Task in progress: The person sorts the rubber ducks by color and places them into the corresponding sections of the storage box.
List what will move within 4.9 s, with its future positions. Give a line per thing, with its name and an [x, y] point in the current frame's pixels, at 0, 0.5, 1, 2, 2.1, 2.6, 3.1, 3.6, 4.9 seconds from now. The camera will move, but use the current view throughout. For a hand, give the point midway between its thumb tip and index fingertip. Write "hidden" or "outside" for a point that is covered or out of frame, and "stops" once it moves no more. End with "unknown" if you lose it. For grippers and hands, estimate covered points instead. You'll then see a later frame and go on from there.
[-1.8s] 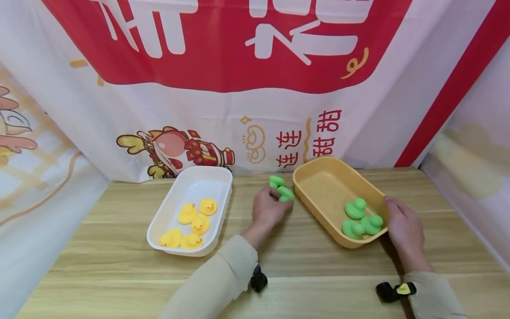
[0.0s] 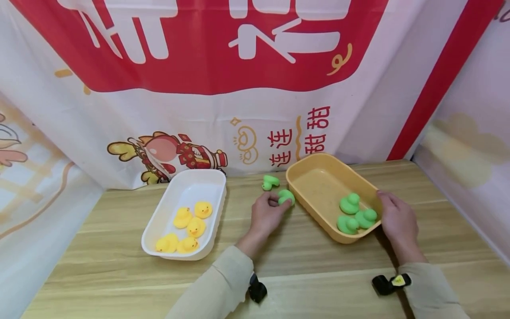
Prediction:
green rubber duck: [287, 197] [286, 199] [287, 198] [330, 193] [330, 198] [332, 205] [329, 205] [326, 211] [326, 211]
left hand: [282, 200] [283, 204] [283, 201] [325, 194] [325, 198] [327, 205] [322, 205] [328, 197] [292, 179]

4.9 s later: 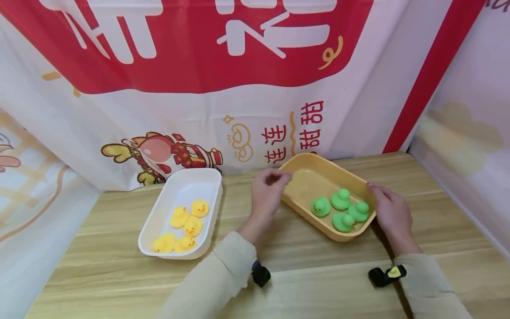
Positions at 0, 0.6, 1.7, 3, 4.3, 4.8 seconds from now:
green rubber duck: [265, 179] [265, 179] [262, 173] [258, 183] [310, 192] [308, 192]
left hand: [287, 175] [254, 180] [257, 176] [255, 187] [301, 192] [303, 189]

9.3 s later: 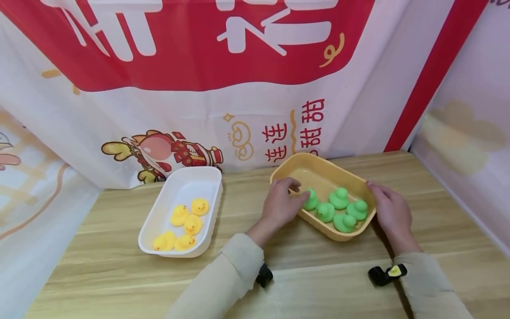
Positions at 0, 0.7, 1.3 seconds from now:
left hand: [301, 189] [301, 200] unknown

